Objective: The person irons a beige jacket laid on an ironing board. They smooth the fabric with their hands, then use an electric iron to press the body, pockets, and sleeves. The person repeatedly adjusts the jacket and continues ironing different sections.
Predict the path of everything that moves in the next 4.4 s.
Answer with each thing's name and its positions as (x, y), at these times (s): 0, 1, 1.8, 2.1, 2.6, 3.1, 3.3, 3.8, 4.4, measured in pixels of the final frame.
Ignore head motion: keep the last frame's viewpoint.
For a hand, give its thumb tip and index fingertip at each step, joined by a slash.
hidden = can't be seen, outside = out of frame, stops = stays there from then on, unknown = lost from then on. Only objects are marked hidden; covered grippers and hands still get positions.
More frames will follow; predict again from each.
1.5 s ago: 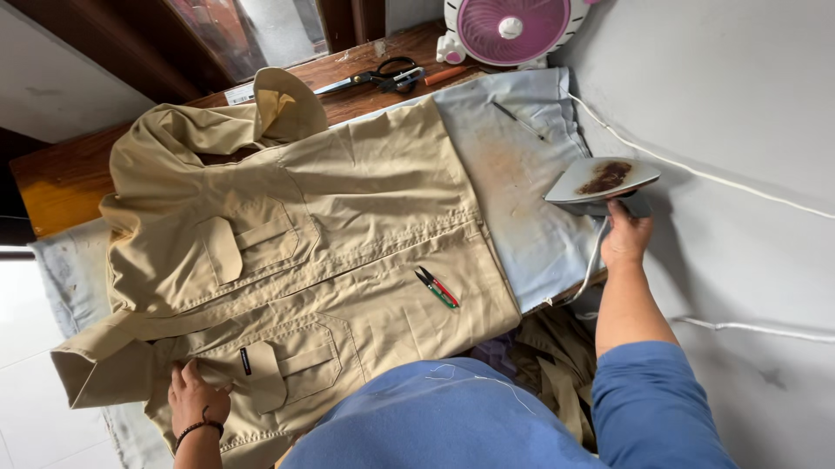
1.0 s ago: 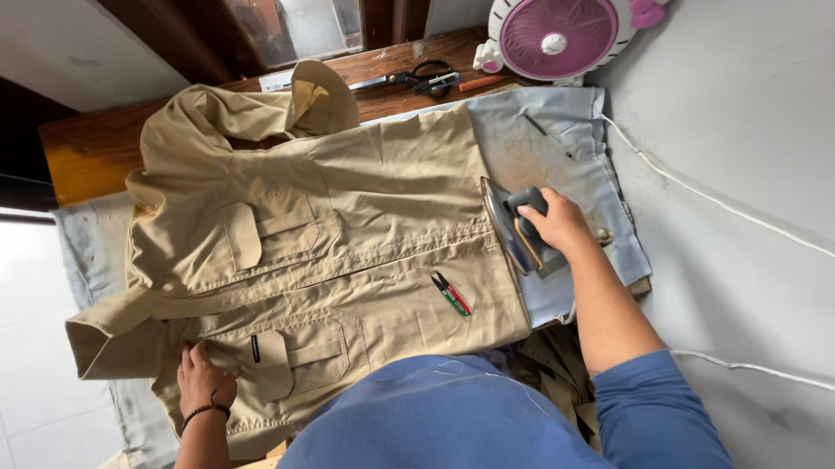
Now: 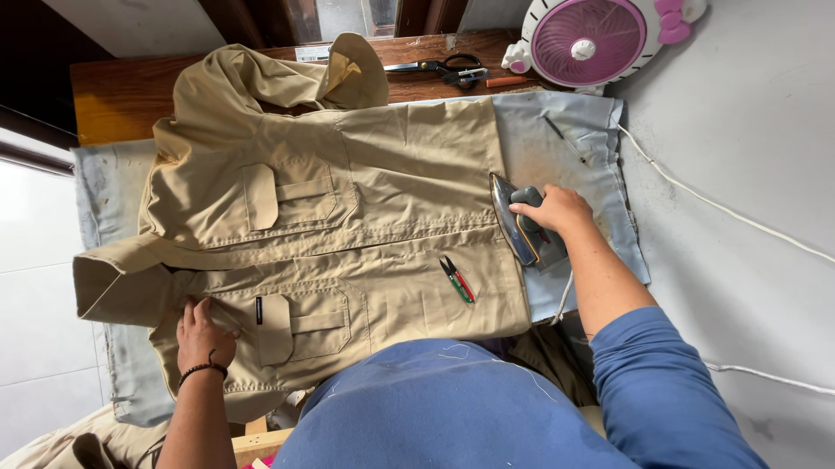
grey electric iron: (524, 221) (522, 220) (539, 201) (547, 200) (561, 202) stops
left hand: (239, 332)/(206, 302) (252, 331)/(232, 298) (310, 345)/(287, 312) (309, 345)/(286, 311) (265, 317)/(258, 294) (186, 281)/(159, 295) (178, 275)/(164, 280) (180, 251)/(111, 265) (130, 258)/(126, 260)
right hand: (513, 209)/(547, 209) (512, 201)/(537, 200) (534, 176)/(557, 179) (548, 185)/(568, 153) (491, 239)/(498, 232) (503, 237)/(510, 239) (510, 236)/(517, 240) (503, 223)/(515, 224) (512, 217)/(519, 218)

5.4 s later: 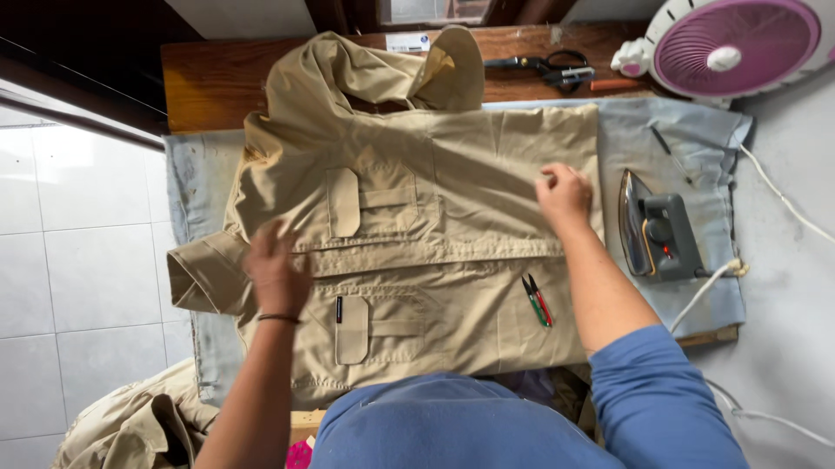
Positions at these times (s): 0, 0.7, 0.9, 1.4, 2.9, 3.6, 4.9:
beige jacket: (407, 248) (400, 229) (380, 190) (402, 225) (419, 240) (411, 242) (413, 251)
left hand: (309, 254)/(300, 232) (364, 204)/(358, 169) (351, 178)/(348, 147) (261, 128)/(266, 105) (393, 164)/(391, 132) (401, 115)/(397, 117) (349, 52)/(356, 64)
right hand: (540, 179)/(544, 171) (488, 42)/(463, 32) outside (462, 24)/(458, 37) (389, 168)/(396, 130) (499, 156)/(530, 123) (498, 155)/(528, 123)

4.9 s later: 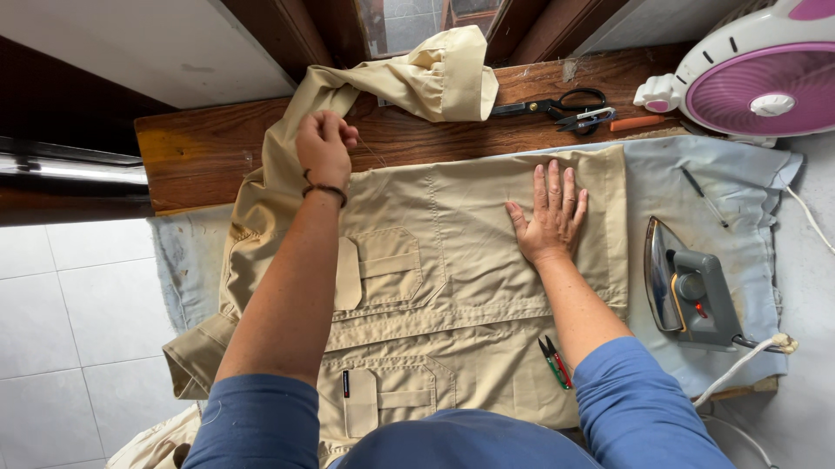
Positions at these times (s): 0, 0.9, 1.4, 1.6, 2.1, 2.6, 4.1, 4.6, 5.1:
red and green thread snips: (556, 363) hidden hidden (549, 360) (551, 348) (459, 334) (457, 356) (504, 362) (572, 368)
left hand: (332, 112)/(341, 124) (171, 249)/(132, 241) (309, 300)/(291, 269) (221, 254)/(226, 243) (237, 233)/(229, 219) (358, 311)/(350, 300) (341, 303)/(342, 307) (355, 340)/(349, 347) (381, 431)/(365, 391)
right hand: (506, 206)/(538, 169) (505, 293)/(506, 279) (507, 335)/(510, 318) (547, 358)/(558, 340) (556, 352)/(565, 336) (464, 331)/(467, 320) (454, 353)/(453, 341) (495, 358)/(498, 347) (439, 398)/(419, 386)

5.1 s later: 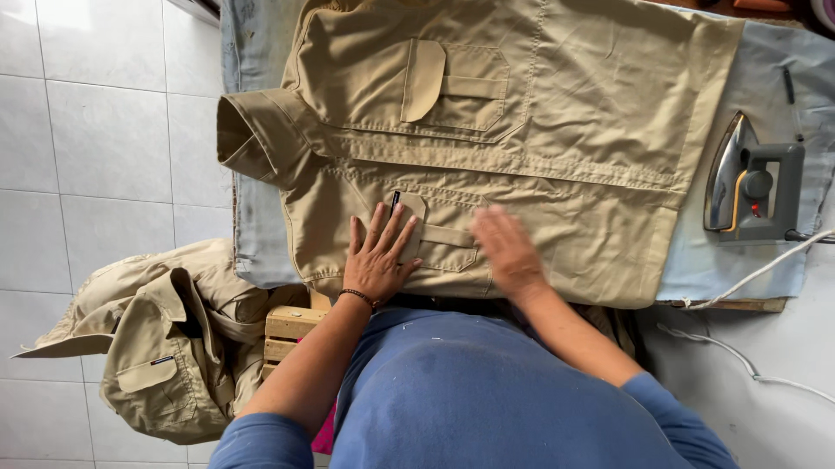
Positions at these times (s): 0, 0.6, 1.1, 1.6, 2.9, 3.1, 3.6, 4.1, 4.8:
red and green thread snips: (611, 252) (672, 279) (682, 272) stops
left hand: (420, 261)/(415, 217) (301, 271)/(296, 272) (310, 272)/(307, 283) (316, 274)/(310, 281) (286, 180)/(281, 192) (280, 175)/(262, 182) (277, 169)/(259, 181) (271, 168)/(257, 184) (321, 147)/(322, 151)
right hand: (486, 242)/(471, 224) (670, 293)/(685, 266) (645, 302)/(655, 302) (636, 303)/(651, 309) (643, 303)/(646, 313) (649, 306)/(657, 310) (459, 218)/(446, 185) (455, 207)/(445, 171) (452, 204)/(445, 172)

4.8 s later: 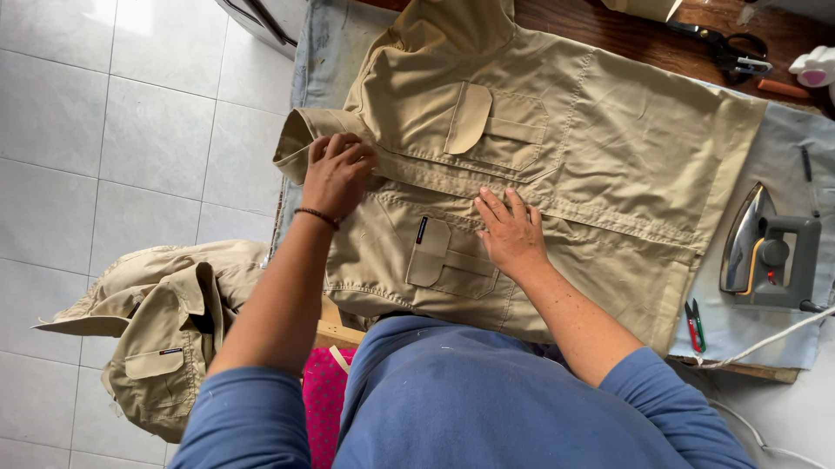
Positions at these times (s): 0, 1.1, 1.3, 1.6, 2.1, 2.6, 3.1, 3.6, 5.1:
beige jacket: (528, 195) (522, 195) (519, 193) (517, 187) (517, 186) (509, 192) (508, 192) (506, 194) (528, 194)
left hand: (373, 164)/(374, 168) (360, 153)/(358, 154) (362, 144)/(362, 144) (354, 152)/(354, 156) (349, 169)/(358, 163) (358, 176)/(367, 158) (353, 178)/(364, 157) (356, 180)/(361, 160) (371, 150)/(364, 148)
right hand: (483, 232)/(479, 201) (470, 224)/(474, 202) (409, 194)/(412, 177) (379, 160)/(379, 161) (379, 172)/(377, 167) (531, 222)/(544, 196) (677, 255)/(684, 262) (686, 254)/(696, 250) (441, 208)/(428, 200)

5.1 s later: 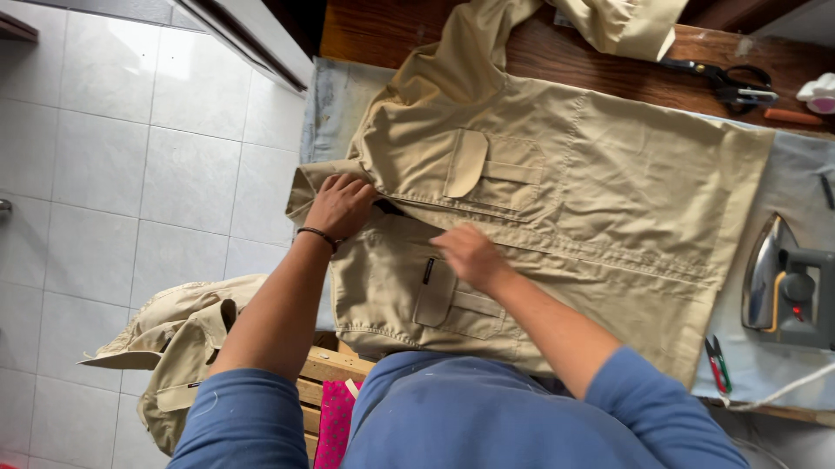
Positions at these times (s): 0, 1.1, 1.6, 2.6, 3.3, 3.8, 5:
left hand: (375, 197)/(368, 196) (386, 206)/(383, 203) (380, 208)/(371, 208) (342, 207)/(346, 209) (338, 200)/(335, 198) stops
right hand: (444, 248)/(432, 242) (388, 215)/(394, 200) (424, 218)/(430, 222) (618, 265)/(617, 267) (694, 309)/(692, 305) (698, 306)/(700, 296) (714, 314)/(717, 291)

